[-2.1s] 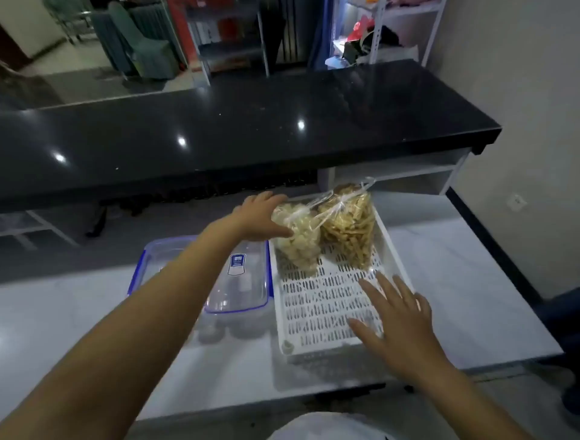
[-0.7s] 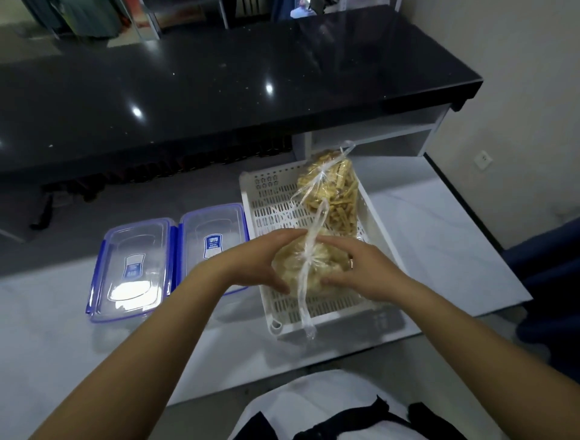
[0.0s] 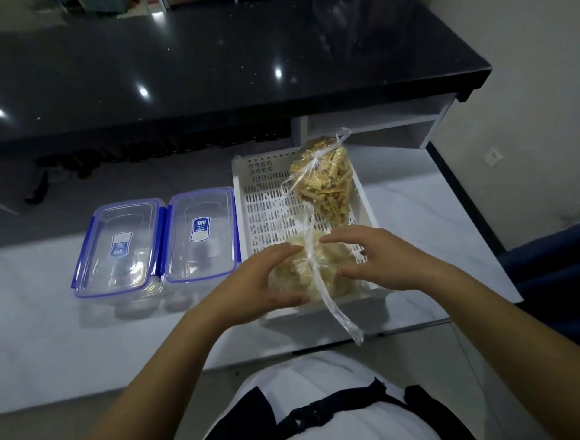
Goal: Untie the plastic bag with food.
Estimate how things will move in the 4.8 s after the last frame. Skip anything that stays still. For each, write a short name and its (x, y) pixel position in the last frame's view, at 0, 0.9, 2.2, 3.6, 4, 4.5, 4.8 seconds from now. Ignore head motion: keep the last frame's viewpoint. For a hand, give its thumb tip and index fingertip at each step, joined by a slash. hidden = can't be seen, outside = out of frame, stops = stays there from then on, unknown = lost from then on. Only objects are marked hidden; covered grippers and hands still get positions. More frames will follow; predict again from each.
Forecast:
plastic bag of pale round snacks: (313, 268) (319, 273) (328, 270) (335, 260) (358, 249) (363, 258) (363, 249)
left hand: (307, 294)/(304, 245) (296, 254)/(297, 254) (328, 249)/(322, 217) (250, 192)/(257, 166) (228, 199)/(273, 172) (251, 195)/(282, 175) (230, 187)/(253, 172)
right hand: (335, 268)/(319, 239) (325, 244)/(324, 247) (343, 235)/(356, 233) (437, 148)/(377, 152) (468, 142)/(392, 154) (466, 155)/(396, 176) (484, 137)/(417, 148)

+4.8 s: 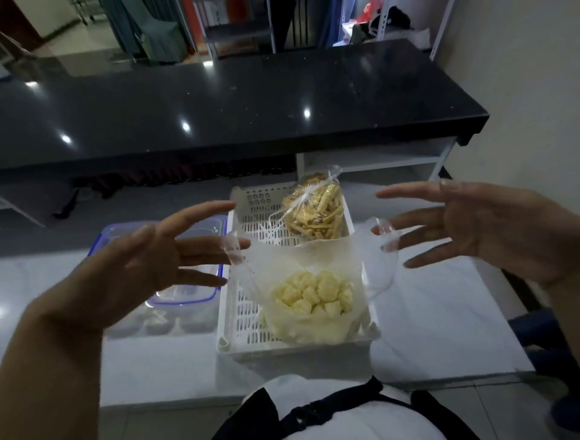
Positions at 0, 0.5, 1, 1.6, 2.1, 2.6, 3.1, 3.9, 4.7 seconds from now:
plastic bag of pale round snacks: (313, 289) (318, 268) stops
plastic bag of golden snack sticks: (313, 207) (312, 209) (311, 217) (297, 230) (295, 230) (300, 229) (296, 235) (292, 219) (297, 210)
left hand: (177, 217)/(221, 204) (273, 206)/(288, 179) (308, 181)/(313, 182) (280, 229)/(279, 204) (288, 227)/(287, 215) (272, 210)/(270, 208) (280, 220)/(275, 215) (216, 175)/(229, 156) (224, 103)/(253, 130)
right hand: (433, 184)/(379, 191) (320, 232)/(317, 192) (315, 222)/(308, 194) (298, 233)/(291, 218) (305, 223)/(304, 221) (321, 191)/(322, 191) (288, 212)/(287, 212) (345, 138)/(334, 147) (351, 88)/(332, 112)

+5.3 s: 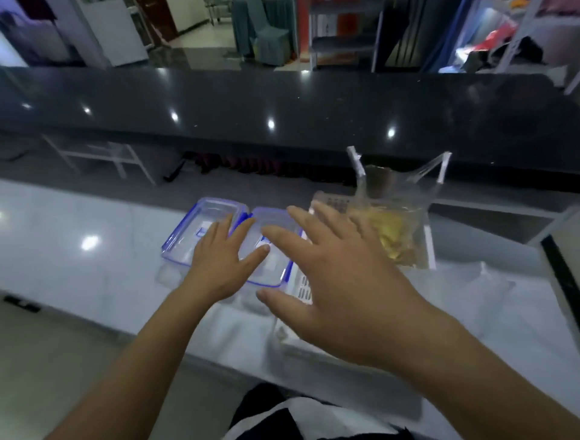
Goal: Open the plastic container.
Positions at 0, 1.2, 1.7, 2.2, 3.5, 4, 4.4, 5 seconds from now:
clear container with blue latches: (192, 240) (154, 259) (128, 271) (129, 270) (82, 269) stops
clear lid with blue rim: (199, 229) (152, 249) (131, 262) (141, 263) (143, 263) (138, 271) (126, 271) (73, 229)
left hand: (266, 243)/(253, 213) (135, 277)/(149, 249) (96, 261)/(105, 251) (111, 264)/(123, 252) (119, 298)/(113, 250) (97, 295)/(94, 258) (82, 287)/(81, 250) (15, 240)/(47, 229)
right hand: (257, 287)/(260, 222) (160, 299)/(168, 253) (150, 269)/(176, 251) (161, 279)/(171, 264) (141, 258)/(158, 228) (161, 239)/(178, 221) (147, 234)/(158, 220) (104, 198)/(121, 192)

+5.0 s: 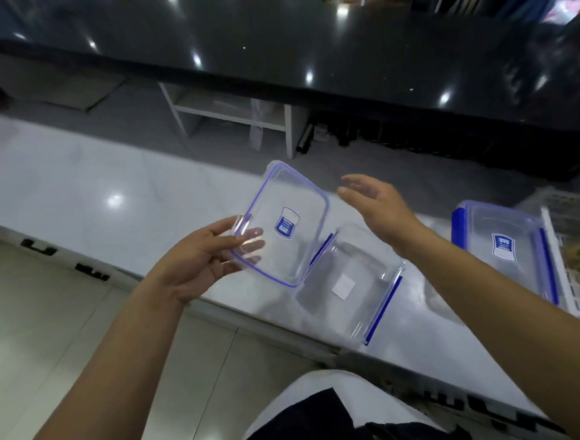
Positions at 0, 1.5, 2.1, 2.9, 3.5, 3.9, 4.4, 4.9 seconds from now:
clear container with blue latches: (349, 286) (329, 255) (320, 227) stops
clear lid with blue rim: (284, 223) (242, 203) stops
clear container with blue latches: (500, 259) (500, 259) (500, 259) (470, 291) (413, 317) stops
clear lid with blue rim: (504, 249) (504, 249) (504, 249) (464, 280) (407, 309) (411, 308) (426, 307) (410, 267)
left hand: (243, 241)/(252, 222) (328, 291)/(298, 230) (368, 265)/(367, 208) (418, 296)/(409, 268) (357, 317)/(359, 288) (346, 305)/(351, 286) (396, 308)/(391, 276) (372, 287)/(364, 239)
right hand: (338, 189)/(339, 178) (332, 264)/(346, 224) (440, 263)/(459, 228) (455, 327)/(458, 285) (455, 336)/(453, 312) (478, 329)/(482, 310) (473, 304)/(476, 287) (439, 277)/(451, 250)

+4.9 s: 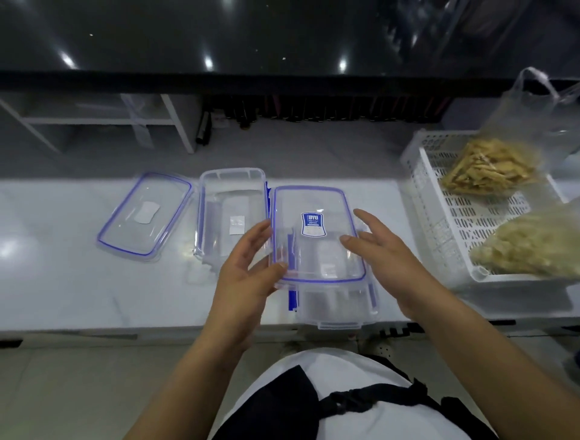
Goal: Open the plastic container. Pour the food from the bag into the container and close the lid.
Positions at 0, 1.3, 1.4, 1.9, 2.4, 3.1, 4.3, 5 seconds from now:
plastic bag of pale round snacks: (530, 245) (530, 245) (530, 245) (530, 245) (530, 245) (530, 245) (530, 245) outside
clear container with blue latches: (231, 213) (231, 213) (231, 213) (234, 210) (244, 214) (251, 233) stops
clear container with blue latches: (331, 277) (330, 269) (334, 267) (343, 231) (343, 216) (344, 227) stops
clear lid with blue rim: (315, 232) (146, 207) stops
left hand: (284, 262)/(266, 218) (174, 233)/(161, 212) (177, 223)/(161, 197) (274, 229)/(233, 195) (279, 238)/(247, 203) (291, 225)/(263, 194) outside outside
right hand: (341, 233)/(347, 206) (288, 278)/(309, 221) (291, 271)/(315, 215) (302, 229)/(328, 184) (310, 239)/(334, 196) (323, 234)/(353, 190) outside outside

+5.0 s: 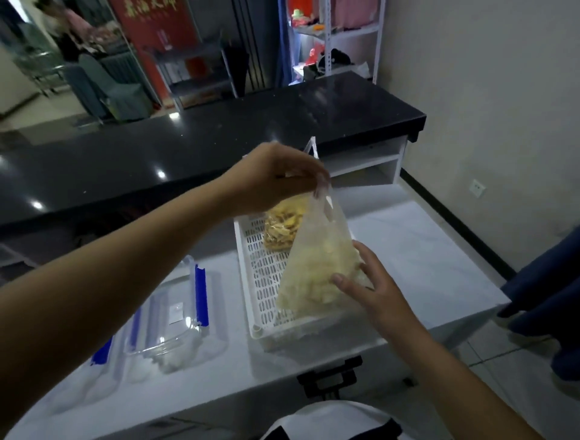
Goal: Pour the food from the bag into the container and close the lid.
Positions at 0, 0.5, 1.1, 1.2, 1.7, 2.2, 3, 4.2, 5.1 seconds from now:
plastic bag of pale round snacks: (317, 259) (272, 242) (237, 272) (239, 276) (245, 292) (246, 292) (208, 291) (198, 304) (200, 299)
left hand: (312, 179)/(328, 173) (182, 103)/(195, 74) (77, 254)/(81, 229) (81, 266)/(82, 244) (107, 266)/(107, 249) (144, 292)/(156, 285) (136, 307)/(145, 308) (141, 266)/(138, 265) (117, 313)/(112, 302)
right hand: (337, 272)/(347, 237) (286, 247)/(246, 259) (227, 263)/(230, 262) (223, 266)/(227, 264) (211, 283)/(222, 276) (189, 271)/(212, 262) (137, 278)/(156, 256) (179, 328)/(178, 328) (193, 277)/(190, 269)

